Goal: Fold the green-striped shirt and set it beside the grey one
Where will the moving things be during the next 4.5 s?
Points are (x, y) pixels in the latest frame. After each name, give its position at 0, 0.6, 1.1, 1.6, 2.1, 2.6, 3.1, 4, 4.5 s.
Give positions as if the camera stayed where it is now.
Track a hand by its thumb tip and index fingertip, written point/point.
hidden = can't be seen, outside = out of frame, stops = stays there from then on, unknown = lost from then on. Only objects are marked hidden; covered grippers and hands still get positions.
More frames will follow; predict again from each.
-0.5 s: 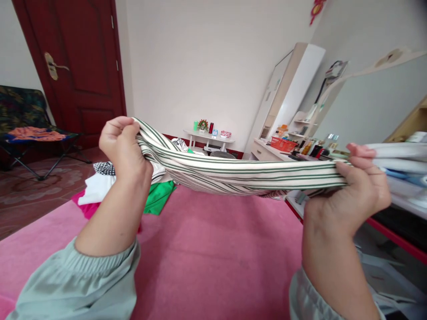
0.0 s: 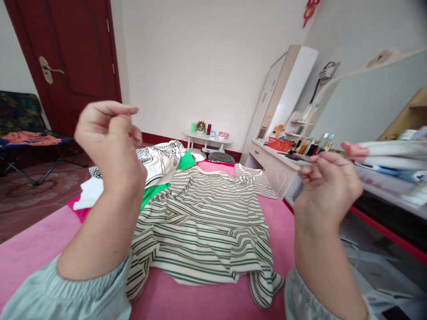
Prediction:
green-striped white shirt: (204, 222) (204, 222) (204, 222) (204, 222) (204, 222) (204, 222) (204, 222) (215, 212) (212, 224)
left hand: (131, 117)/(130, 113) (200, 201)/(202, 194) (200, 201)/(201, 193) (200, 201)/(201, 193) (200, 201)/(201, 193) (201, 201)/(201, 193) (200, 200)/(201, 193) (199, 194)/(202, 191) (188, 187)/(193, 169)
right hand: (320, 160)/(325, 155) (250, 204)/(251, 198) (250, 204)/(250, 200) (250, 204)/(249, 200) (250, 203)/(250, 199) (250, 203)/(249, 200) (251, 204)/(250, 200) (245, 177)/(241, 174) (275, 219)/(271, 212)

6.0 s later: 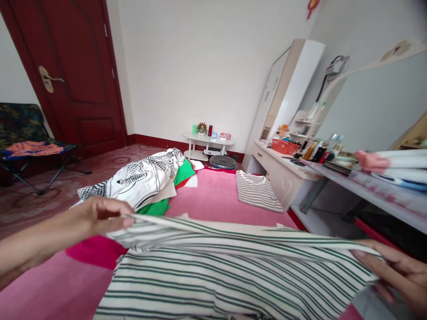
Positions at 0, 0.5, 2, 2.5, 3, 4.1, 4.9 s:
green-striped white shirt: hidden (209, 229) hidden (211, 239) (219, 220) (196, 205) (209, 223)

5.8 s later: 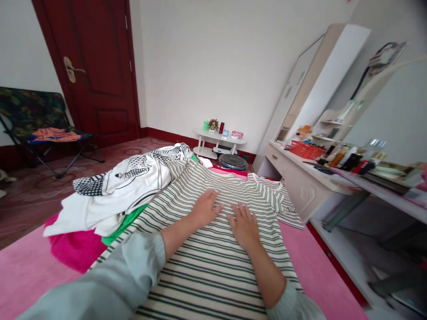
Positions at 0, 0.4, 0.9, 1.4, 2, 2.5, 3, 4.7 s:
green-striped white shirt: (213, 236) (213, 236) (213, 236) (213, 236) (203, 230) (214, 240) (214, 255) (224, 238)
left hand: (223, 205)/(219, 193) (216, 190)/(211, 182) (209, 213)/(204, 199) (187, 240)/(193, 227) (175, 167)/(170, 162) (226, 163)/(222, 155) unknown

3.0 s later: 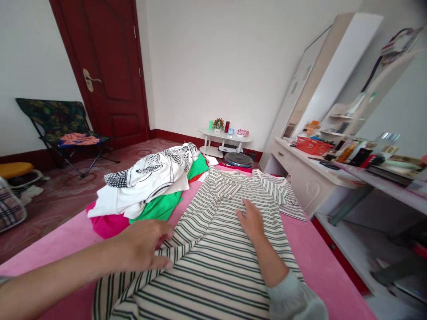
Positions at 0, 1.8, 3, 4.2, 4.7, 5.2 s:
green-striped white shirt: (220, 240) (230, 227) (224, 253) stops
right hand: (240, 209)/(242, 200) (243, 186)/(246, 183) (216, 181)/(218, 176) unknown

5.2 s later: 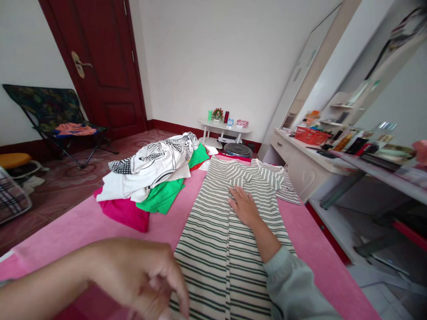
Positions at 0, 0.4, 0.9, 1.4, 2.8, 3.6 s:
green-striped white shirt: (227, 231) (227, 231) (227, 231) (232, 229) (227, 214) (219, 226)
left hand: outside (226, 195)/(229, 186) (227, 198)/(229, 189) (226, 198)/(228, 190) (229, 203)/(231, 203) (226, 200)/(228, 202)
right hand: (230, 199)/(230, 189) (232, 198)/(232, 189) (252, 228)/(248, 216) (288, 267)/(293, 273) (268, 157)/(267, 156) (237, 191)/(237, 190)

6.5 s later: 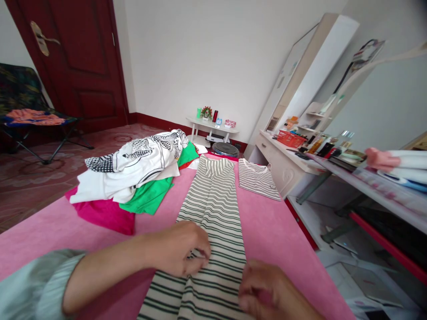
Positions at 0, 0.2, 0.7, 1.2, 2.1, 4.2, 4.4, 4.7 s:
green-striped white shirt: (213, 222) (213, 222) (213, 222) (212, 221) (210, 219) (213, 198) stops
left hand: (200, 259)/(207, 263) (218, 217)/(229, 209) (223, 195)/(221, 184) (223, 195)/(222, 184) (215, 188)/(220, 186) (198, 182)/(198, 173) unknown
right hand: (237, 274)/(232, 275) (228, 230)/(225, 212) (224, 213)/(224, 204) unknown

